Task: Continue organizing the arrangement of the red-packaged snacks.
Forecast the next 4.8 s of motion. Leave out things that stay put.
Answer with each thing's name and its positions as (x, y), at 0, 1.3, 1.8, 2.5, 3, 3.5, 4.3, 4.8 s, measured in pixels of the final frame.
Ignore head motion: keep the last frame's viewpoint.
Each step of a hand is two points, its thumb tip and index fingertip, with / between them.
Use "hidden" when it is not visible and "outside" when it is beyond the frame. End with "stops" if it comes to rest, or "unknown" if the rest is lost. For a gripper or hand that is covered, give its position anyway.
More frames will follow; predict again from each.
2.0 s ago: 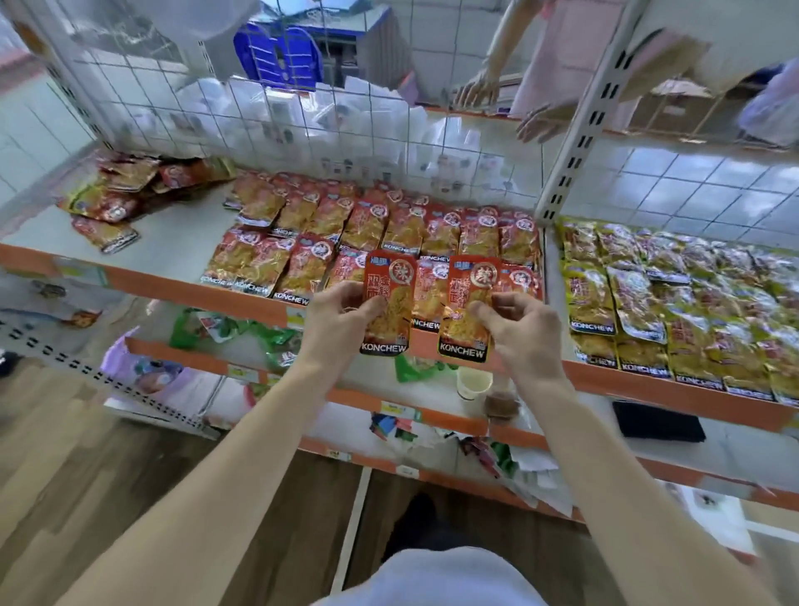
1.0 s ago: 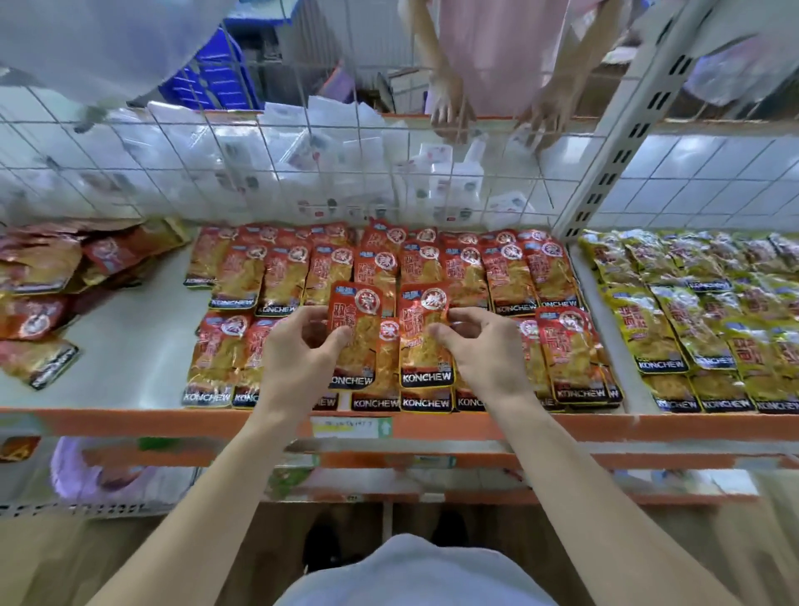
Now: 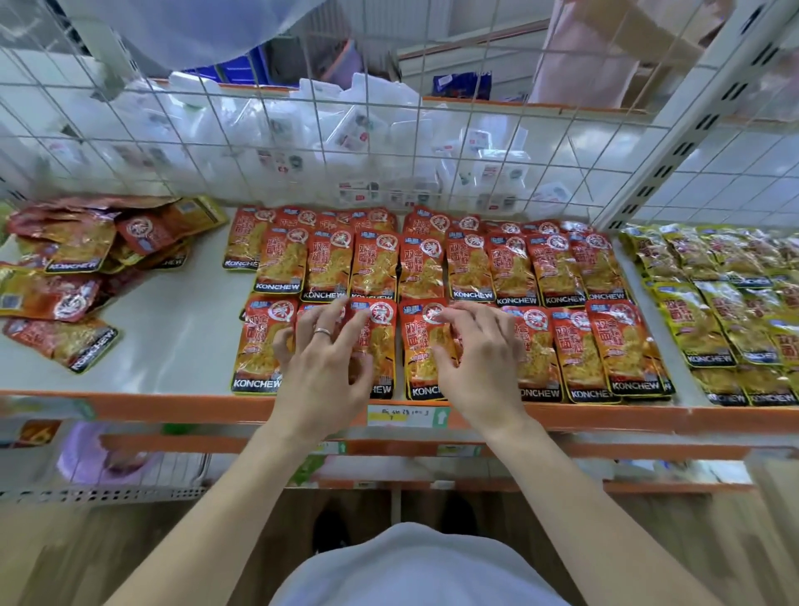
red KONCHEW snack packet: (81, 244) (81, 244) (81, 244) (81, 244) (81, 244) (81, 244) (82, 231) (42, 235)
red KONCHEW snack packet: (169, 225) (169, 225) (169, 225) (169, 225) (169, 225) (169, 225) (154, 241) (120, 241)
left hand: (371, 357)/(366, 312) (374, 345)/(375, 300) (295, 366)/(258, 321) outside outside (10, 328)/(8, 291) (92, 241)/(72, 221) (42, 239)/(42, 216)
right hand: (429, 347)/(438, 319) (410, 372)/(416, 326) (357, 358)/(348, 287) (58, 426)/(65, 346) (47, 404)/(48, 326) (117, 287)/(114, 232) (175, 262)/(157, 225) (147, 231)/(141, 218)

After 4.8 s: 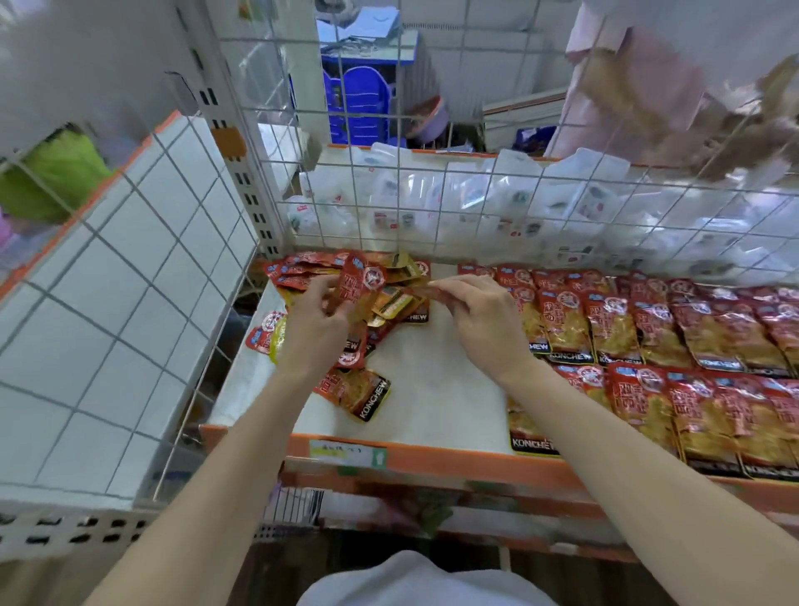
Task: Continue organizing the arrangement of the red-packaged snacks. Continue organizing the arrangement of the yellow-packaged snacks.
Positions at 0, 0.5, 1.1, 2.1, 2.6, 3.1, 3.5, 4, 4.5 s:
red KONCHEW snack packet: (357, 295) (406, 362) (508, 462) (737, 469) (767, 340) (723, 320) (716, 330) (720, 334) (728, 334)
red KONCHEW snack packet: (404, 300) (488, 337) (600, 461) outside outside (770, 316) (752, 331) stops
left hand: (352, 297)/(348, 276) (395, 362)/(389, 346) (498, 452)/(490, 435) (743, 446)/(713, 437) (767, 332)/(747, 317) (724, 306)/(699, 293) (714, 317)/(683, 311) (722, 345)/(699, 311) (726, 339)/(714, 304)
right hand: (445, 294)/(435, 282) (506, 331)/(500, 329) (616, 466)/(617, 450) outside outside (794, 303)/(789, 299) (768, 318)/(769, 317) (767, 331)/(775, 304) (754, 350)/(750, 311)

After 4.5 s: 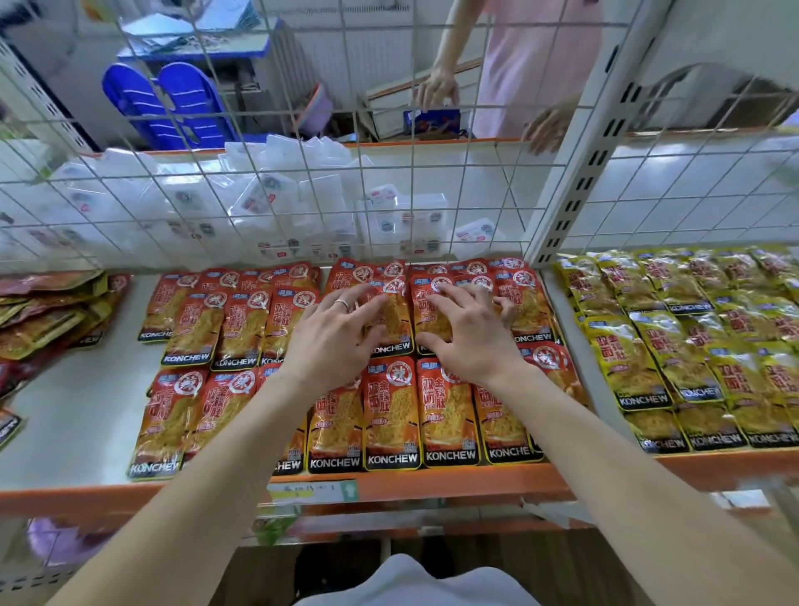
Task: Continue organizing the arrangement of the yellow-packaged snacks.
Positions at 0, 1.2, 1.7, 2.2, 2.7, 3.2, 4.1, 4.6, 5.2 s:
left hand: (382, 324)/(383, 288) (400, 332)/(410, 300) (399, 349)/(398, 307) (451, 423)/(418, 351) outside/(704, 525) outside outside outside outside
right hand: (417, 331)/(427, 290) (419, 335)/(419, 290) (423, 335)/(419, 288) (469, 414)/(461, 344) outside/(786, 471) outside outside outside outside

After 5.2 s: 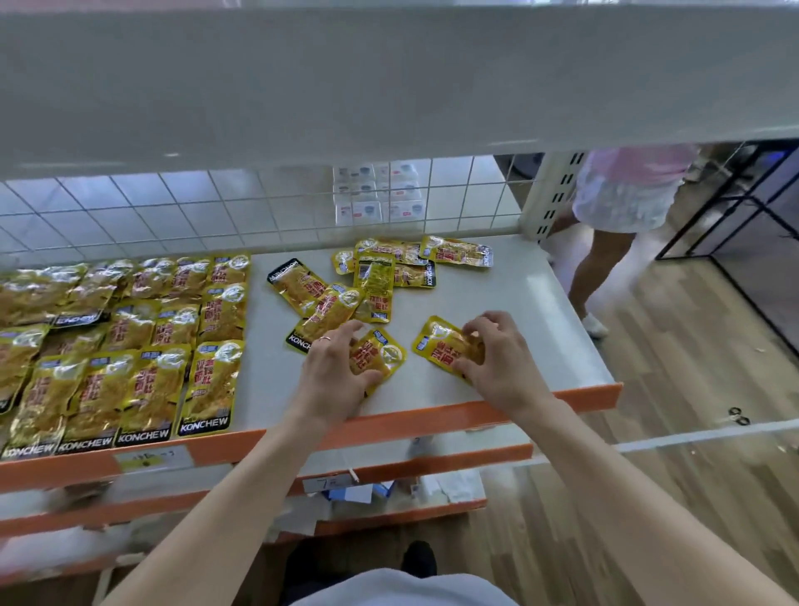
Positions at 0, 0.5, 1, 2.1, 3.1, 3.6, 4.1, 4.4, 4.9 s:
yellow KONCHEW snack packet: (372, 359) (315, 336) (21, 411) outside outside outside stops
yellow KONCHEW snack packet: (449, 347) (386, 319) (148, 356) outside outside outside stops
left hand: (380, 373)/(361, 324) (313, 355)/(310, 330) (62, 388)/(58, 359) outside (45, 335)/(28, 342) (42, 379)/(56, 345) (49, 381)/(61, 346) (56, 377)/(57, 345) (19, 366)/(49, 332)
right hand: (457, 360)/(463, 334) (397, 324)/(394, 319) (192, 346)/(186, 341) (79, 333)/(89, 324) (115, 335)/(142, 335) (88, 368)/(109, 326) (82, 374)/(103, 336) (83, 371)/(104, 333) (82, 374)/(100, 327)

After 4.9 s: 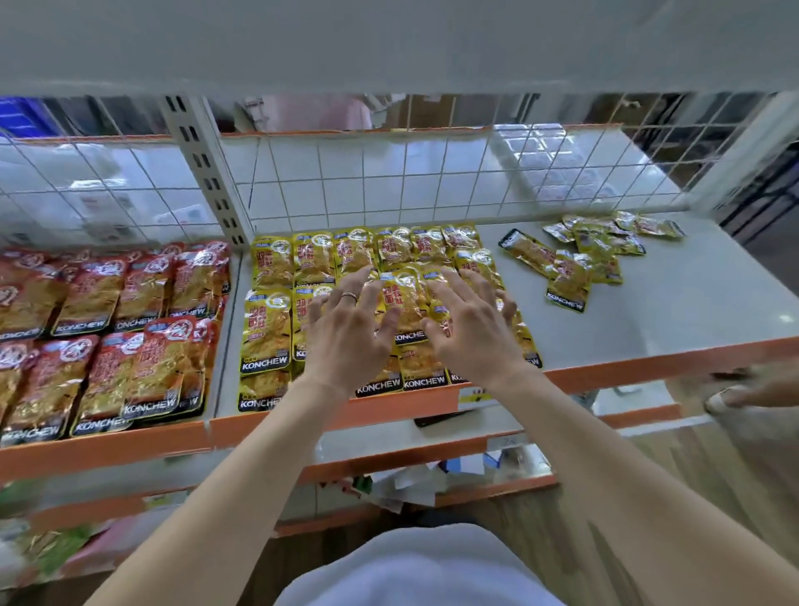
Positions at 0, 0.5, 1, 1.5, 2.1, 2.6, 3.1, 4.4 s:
yellow KONCHEW snack packet: (571, 281) (571, 281) (571, 281) (586, 274) (575, 289) (585, 301) (454, 351) (385, 278)
yellow KONCHEW snack packet: (598, 257) (598, 257) (598, 257) (599, 251) (624, 300) (616, 283) (522, 334) (456, 262)
left hand: (395, 308)/(379, 284) (493, 312)/(479, 280) (574, 297)/(555, 275) (591, 277)/(568, 282) (583, 301)/(564, 280) (587, 298)/(580, 286) (453, 349)/(450, 341) (383, 267)/(369, 264)
right hand: (425, 320)/(428, 279) (537, 319)/(552, 283) (616, 307)/(622, 274) (613, 289)/(601, 263) (648, 325)/(626, 290) (664, 296)/(651, 289) (534, 335)/(524, 337) (464, 262)/(463, 256)

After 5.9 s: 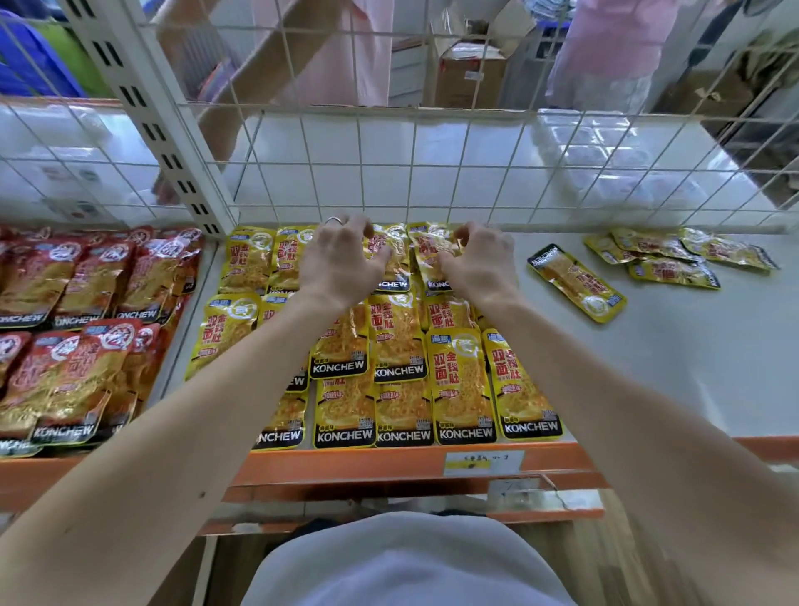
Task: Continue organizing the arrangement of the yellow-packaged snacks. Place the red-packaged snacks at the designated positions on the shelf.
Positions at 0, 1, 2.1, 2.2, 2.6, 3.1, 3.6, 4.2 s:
yellow KONCHEW snack packet: (390, 257) (384, 257) (423, 262) stops
yellow KONCHEW snack packet: (436, 256) (430, 259) (479, 270) stops
yellow KONCHEW snack packet: (577, 282) (577, 282) (577, 282) (577, 282) (577, 282) (577, 282) (579, 281) (655, 344)
yellow KONCHEW snack packet: (673, 272) (673, 272) (673, 272) (673, 272) (673, 272) (673, 272) (673, 272) (703, 317)
left hand: (389, 244)/(369, 234) (404, 270)/(391, 240) (444, 313)/(435, 266) (471, 317)/(459, 270) (611, 371)/(586, 311) (638, 349)/(623, 287) (619, 334)/(603, 289) (683, 357)/(687, 330)
right hand: (442, 251)/(455, 237) (418, 274)/(424, 237) (474, 326)/(489, 279) (502, 334)/(515, 282) (657, 374)/(662, 321) (684, 355)/(703, 302) (683, 317)/(698, 281) (735, 336)/(726, 327)

